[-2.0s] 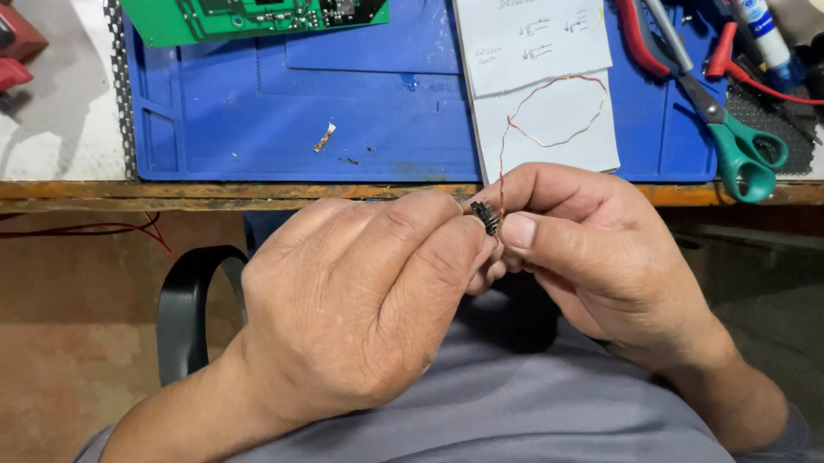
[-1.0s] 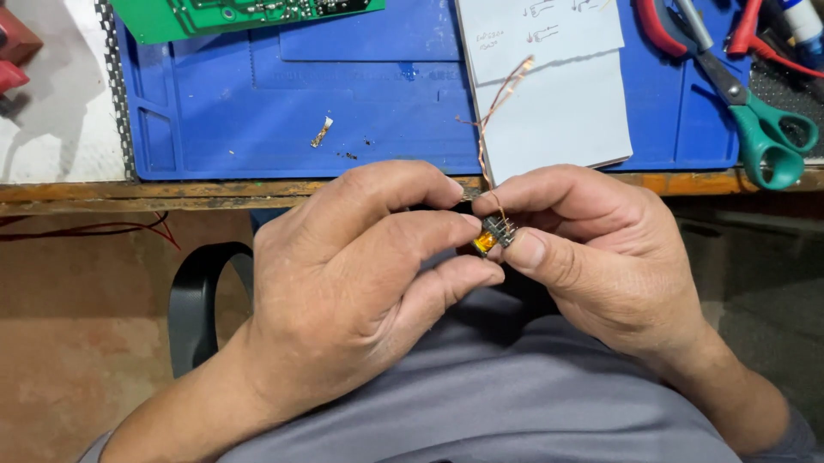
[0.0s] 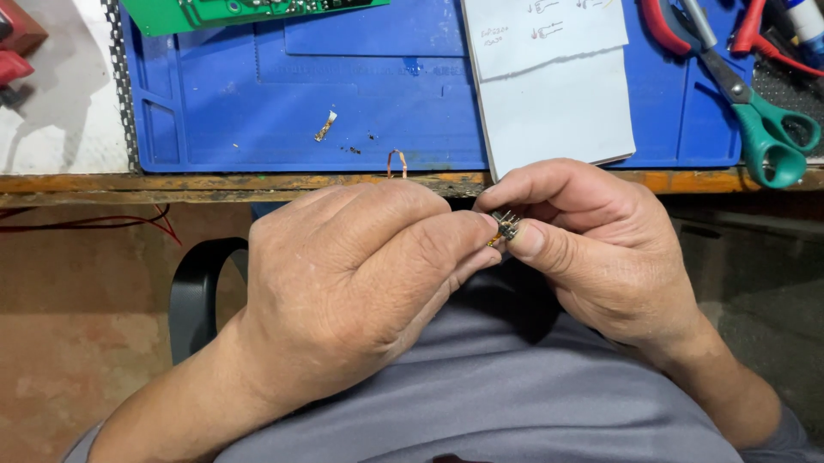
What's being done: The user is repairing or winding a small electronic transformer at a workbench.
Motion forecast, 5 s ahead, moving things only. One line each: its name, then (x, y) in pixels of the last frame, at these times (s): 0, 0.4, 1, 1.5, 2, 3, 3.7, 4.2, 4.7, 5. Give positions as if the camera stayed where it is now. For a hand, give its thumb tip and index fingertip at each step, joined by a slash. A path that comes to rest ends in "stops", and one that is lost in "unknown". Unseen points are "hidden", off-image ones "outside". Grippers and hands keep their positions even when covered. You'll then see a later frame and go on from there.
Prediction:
small black and yellow transformer bobbin: (503, 228) (503, 224) (499, 223) (488, 223) (486, 224) (476, 201) (477, 205) (487, 201) (490, 195) (494, 188)
twisted copper wire: (398, 161) (417, 185) (437, 208) (440, 199) (437, 202) (430, 143) (439, 143) (429, 155) (426, 181) (429, 187)
left hand: (494, 239)/(479, 228) (482, 240)/(480, 245) (476, 243)/(488, 240) (475, 239)/(481, 248) (479, 252)/(484, 249) (466, 207)/(450, 179) (460, 197)/(457, 194) (463, 205)/(455, 205) (467, 226)/(452, 221) (470, 230)/(461, 222)
right hand: (513, 236)/(490, 200) (516, 237)/(491, 198) (520, 242)/(487, 193) (503, 229)/(479, 191) (494, 232)/(474, 193) (497, 214)/(482, 170) (500, 208)/(489, 174) (502, 223)/(492, 167) (501, 217)/(497, 167) (509, 210)/(507, 163)

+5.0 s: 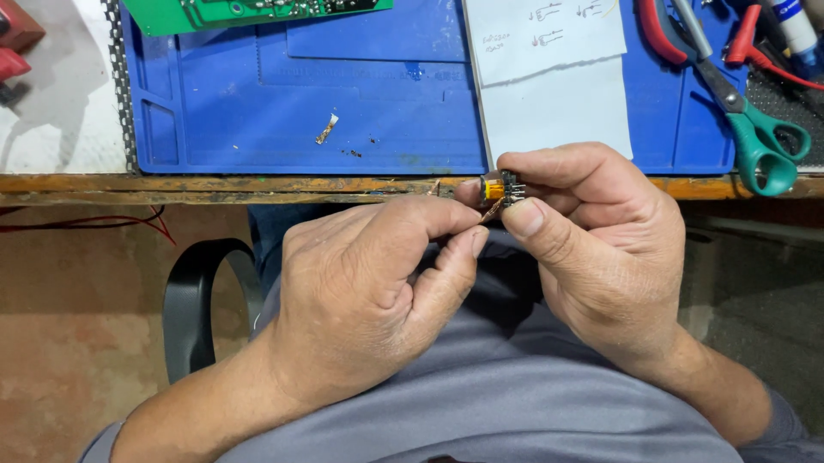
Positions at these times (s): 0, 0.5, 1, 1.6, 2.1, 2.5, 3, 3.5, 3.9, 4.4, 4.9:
small black and yellow transformer bobbin: (500, 189) (502, 195) (498, 207) (493, 204) (499, 192) (501, 191) (494, 213) (488, 217) (494, 202) (497, 201) (499, 198)
twisted copper wire: (435, 188) (442, 180) (437, 168) (435, 185) (420, 180) (427, 175) (470, 194) (475, 207) (479, 219) (450, 192) (424, 169)
left hand: (476, 232)/(467, 224) (481, 232)/(476, 218) (479, 218)/(476, 207) (475, 222)/(466, 230) (465, 214)/(464, 214) (467, 201)/(461, 218) (463, 213)/(466, 185) (455, 224)/(470, 209) (460, 215)/(463, 226) (469, 218)/(471, 216) (472, 237)/(462, 195)
right hand: (515, 212)/(513, 164) (520, 215)/(508, 171) (523, 224)/(503, 187) (514, 222)/(486, 177) (516, 210)/(506, 177) (523, 208)/(510, 180) (523, 225)/(494, 215) (514, 244)/(495, 196) (510, 221)/(506, 189) (523, 213)/(507, 196) (522, 217)/(509, 187)

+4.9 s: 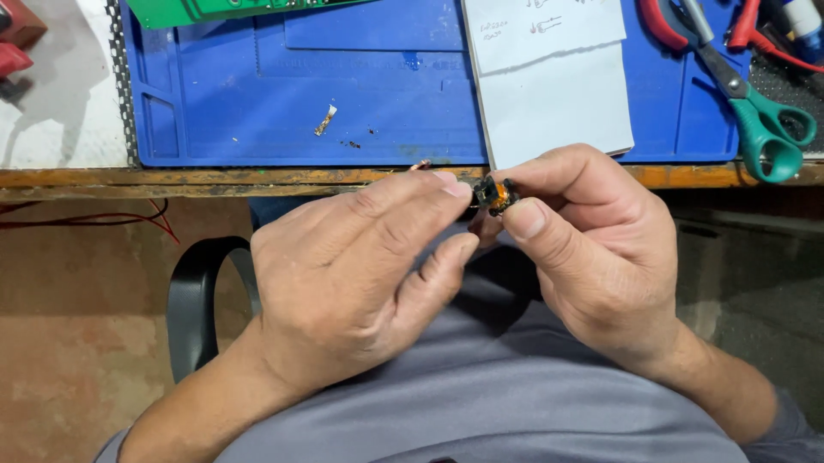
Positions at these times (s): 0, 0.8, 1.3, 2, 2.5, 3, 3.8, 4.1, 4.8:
small black and yellow transformer bobbin: (496, 195) (481, 217) (476, 225) (490, 210) (515, 197) (508, 235) (457, 276) (461, 273) (457, 269)
twisted copper wire: (420, 166) (415, 232) (420, 236) (450, 262) (454, 255) (456, 271) (448, 218) (465, 216) (465, 209)
left hand: (466, 234)/(456, 192) (467, 230)/(478, 187) (466, 242)/(474, 203) (458, 282)/(458, 187) (420, 230)/(444, 215) (453, 236)/(466, 257) (445, 198)/(455, 199) (445, 210)/(462, 177) (449, 247)/(441, 256)
right hand: (518, 214)/(505, 184) (507, 222)/(486, 224) (496, 245)/(472, 224) (516, 219)/(478, 219) (540, 211)/(497, 202) (524, 246)/(489, 226) (476, 290)/(459, 273) (482, 289)/(459, 253) (467, 280)/(458, 240)

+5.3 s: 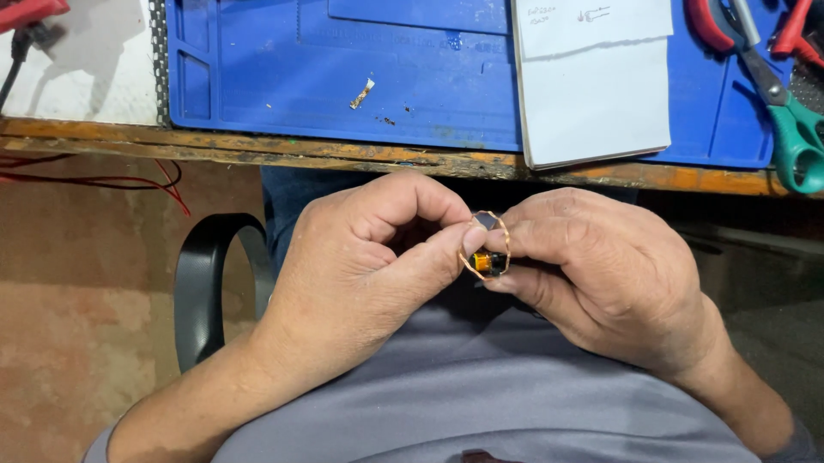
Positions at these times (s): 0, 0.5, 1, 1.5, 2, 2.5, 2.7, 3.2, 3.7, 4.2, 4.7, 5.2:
twisted copper wire: (496, 224) (480, 201) (473, 216) (471, 286) (475, 330) (501, 335) (502, 338) (494, 334) (478, 295) (473, 290) (442, 259) hidden
left hand: (477, 230)/(472, 245) (483, 223)/(471, 245) (475, 228)/(467, 240) (480, 237)/(474, 255) (477, 253)/(489, 261) (484, 286)/(502, 293) (482, 294)/(499, 296) (489, 303)/(483, 302) (443, 317)/(464, 288) (484, 267)/(498, 228) (472, 258)/(501, 224) (468, 272)/(503, 254)
right hand: (493, 280)/(489, 239) (511, 272)/(504, 239) (496, 281)/(491, 249) (489, 269)/(491, 247) (500, 260)/(494, 241) (502, 272)/(498, 258) (507, 271)/(502, 274) (522, 264)/(513, 279) (506, 266)/(498, 259) (510, 268)/(503, 252) (509, 264)/(503, 249) (511, 282)/(487, 276)

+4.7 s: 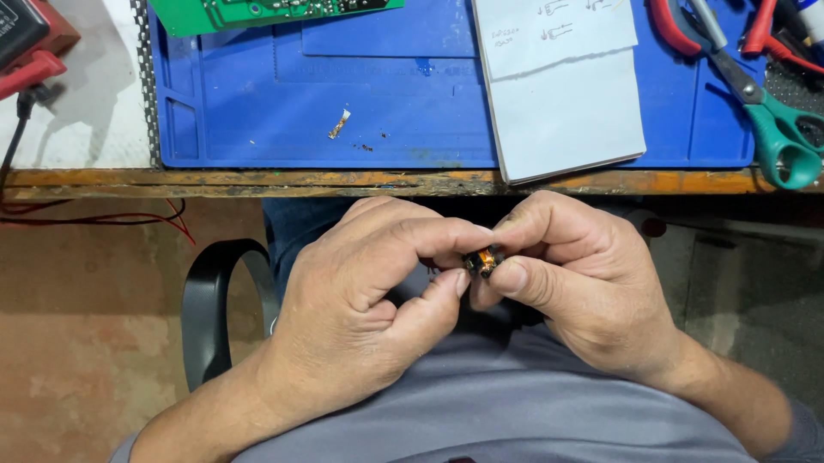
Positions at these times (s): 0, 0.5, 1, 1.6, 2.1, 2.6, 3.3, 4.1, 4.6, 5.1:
small black and yellow transformer bobbin: (483, 261) (482, 281) (474, 289) (466, 292) (475, 293) (474, 293) (485, 278) (504, 262) (506, 271) (491, 280)
twisted copper wire: (433, 271) hidden hidden hidden hidden hidden hidden (489, 274) hidden hidden
left hand: (461, 270)/(486, 236) (456, 285)/(491, 265) (455, 300)/(476, 301) (442, 311)/(471, 308) (469, 309)/(478, 309) (458, 313)/(475, 309) (457, 292)/(489, 283) (471, 278)/(467, 290) (488, 280)/(470, 293) (468, 293)/(478, 282)
right hand: (499, 274)/(493, 258) (501, 292)/(479, 285) (488, 308)/(496, 296) (484, 311)/(483, 287) (484, 312)/(489, 283) (486, 311)/(494, 295) (491, 319)/(512, 264) (520, 284)/(532, 258) (524, 284)/(530, 263) (523, 302)/(523, 270)

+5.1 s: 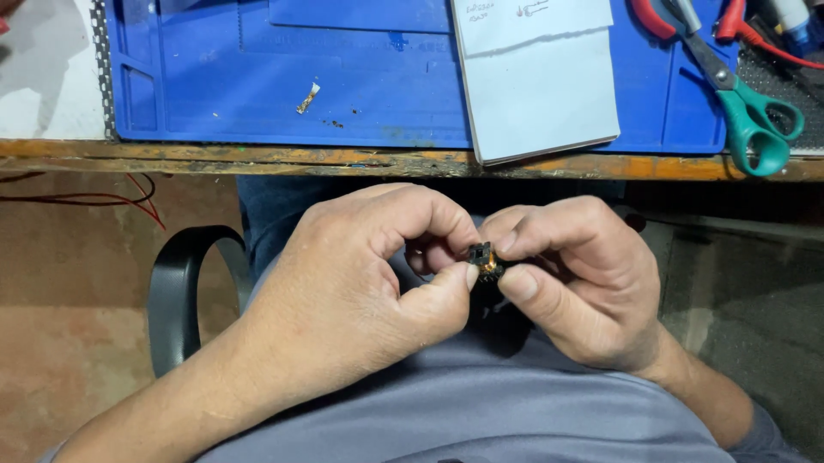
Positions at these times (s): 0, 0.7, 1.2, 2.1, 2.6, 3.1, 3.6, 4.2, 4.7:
small black and yellow transformer bobbin: (484, 261) (477, 269) (494, 249) (490, 252) (490, 256) (481, 256) (483, 269) (487, 250) (491, 238)
twisted copper wire: hidden (417, 291) (417, 262) (412, 262) (413, 255) (405, 258) (405, 260) (415, 260) (433, 267)
left hand: (460, 274)/(471, 263) (454, 288)/(460, 285) (469, 265)/(492, 261) (465, 260)/(481, 256) (478, 259)/(496, 250) (459, 267)/(477, 266) (459, 277)/(476, 283) (469, 258)/(486, 261) (466, 257)/(462, 269)
right hand: (516, 283)/(516, 251) (491, 294)/(498, 282) (507, 274)/(530, 247) (510, 266)/(527, 235) (512, 273)/(522, 236) (482, 286)/(500, 254) (487, 300)/(497, 268) (489, 276)/(507, 247) (497, 263)/(520, 236)

